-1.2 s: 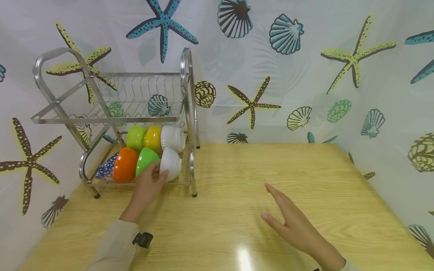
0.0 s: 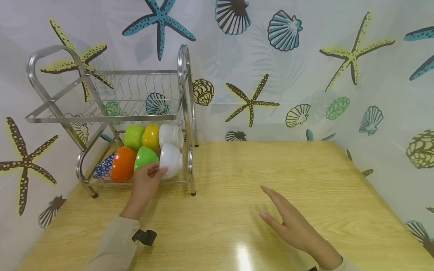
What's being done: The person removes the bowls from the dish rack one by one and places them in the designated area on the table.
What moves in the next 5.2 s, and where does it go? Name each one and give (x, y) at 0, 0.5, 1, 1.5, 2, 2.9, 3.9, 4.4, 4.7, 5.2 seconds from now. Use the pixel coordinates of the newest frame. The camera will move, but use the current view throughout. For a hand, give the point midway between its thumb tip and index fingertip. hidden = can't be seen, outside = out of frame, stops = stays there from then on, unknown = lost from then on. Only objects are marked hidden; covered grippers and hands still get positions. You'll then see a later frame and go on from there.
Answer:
white bowl: (171, 161) (172, 160) (169, 163) (168, 163) (170, 167) (189, 181) (220, 197) (224, 202) (230, 206) (235, 210)
left hand: (169, 164) (169, 164) (167, 166) (166, 169) (165, 175) (183, 195) (211, 213) (216, 219) (221, 224) (224, 227)
right hand: (260, 196) (259, 198) (260, 199) (259, 201) (259, 201) (255, 207) (251, 214) (247, 219) (245, 225) (247, 228)

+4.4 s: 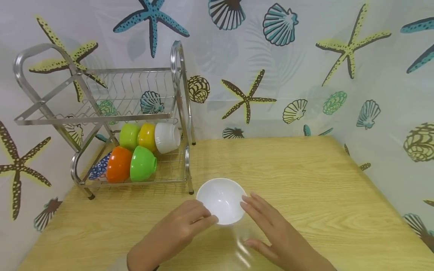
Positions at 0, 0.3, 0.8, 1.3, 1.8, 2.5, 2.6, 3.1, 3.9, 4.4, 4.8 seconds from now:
white bowl: (221, 201) (227, 205) (232, 210) (233, 211) (236, 212) (234, 206) (234, 205) (244, 184) (246, 169) (243, 167) (242, 166)
left hand: (213, 218) (218, 224) (221, 226) (224, 230) (225, 233) (222, 224) (223, 222) (215, 206) (195, 185) (187, 180) (179, 177)
right hand: (245, 218) (242, 224) (244, 227) (248, 229) (251, 229) (250, 224) (250, 222) (256, 203) (254, 186) (253, 182) (249, 179)

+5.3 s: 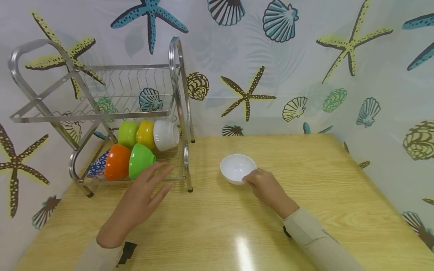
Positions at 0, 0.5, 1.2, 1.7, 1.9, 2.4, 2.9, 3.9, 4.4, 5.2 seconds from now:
left hand: (176, 174) (173, 174) (166, 171) (161, 169) (159, 168) (154, 162) (144, 158) (139, 159) (141, 161) (140, 163)
right hand: (245, 180) (245, 181) (243, 183) (243, 182) (242, 181) (244, 181) (249, 185) (261, 189) (264, 193) (263, 197)

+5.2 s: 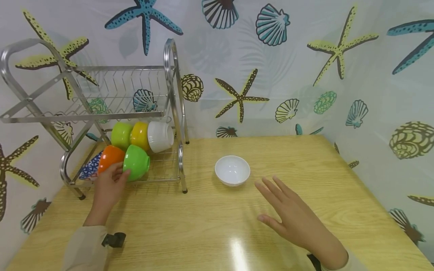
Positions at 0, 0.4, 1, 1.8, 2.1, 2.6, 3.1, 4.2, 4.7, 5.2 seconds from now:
bright green bowl: (136, 163) (137, 162) (136, 163) (137, 163) (138, 163) (140, 162) (142, 162) (142, 164) (144, 168) (154, 176)
left hand: (134, 164) (134, 165) (134, 164) (134, 162) (134, 162) (136, 162) (138, 162) (139, 168) (139, 173) (145, 183)

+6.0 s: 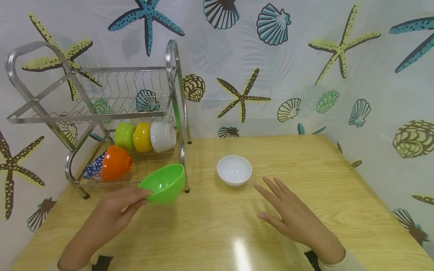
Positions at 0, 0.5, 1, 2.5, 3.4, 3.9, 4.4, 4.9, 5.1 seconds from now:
bright green bowl: (163, 184) (173, 182) (197, 185) (223, 196) (228, 202) (228, 204) (229, 205) stops
left hand: (154, 196) (165, 200) (185, 205) (208, 210) (213, 214) (214, 215) stops
right hand: (257, 196) (255, 195) (254, 195) (244, 211) (241, 214) (243, 216) (245, 219) stops

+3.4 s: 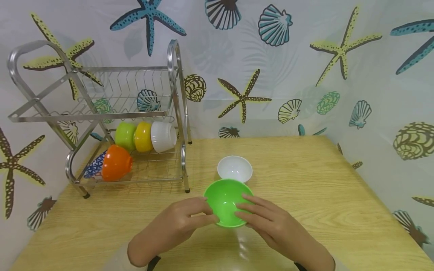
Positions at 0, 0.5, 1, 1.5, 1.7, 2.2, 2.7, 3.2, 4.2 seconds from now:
bright green bowl: (229, 202) (229, 204) (229, 206) (230, 207) (230, 207) (231, 203) (233, 196) (238, 188) (240, 166)
left hand: (214, 214) (215, 215) (214, 218) (214, 219) (215, 218) (218, 216) (207, 201) (184, 190) (166, 185)
right hand: (242, 215) (244, 217) (245, 219) (247, 220) (247, 220) (247, 218) (247, 212) (250, 205) (246, 180)

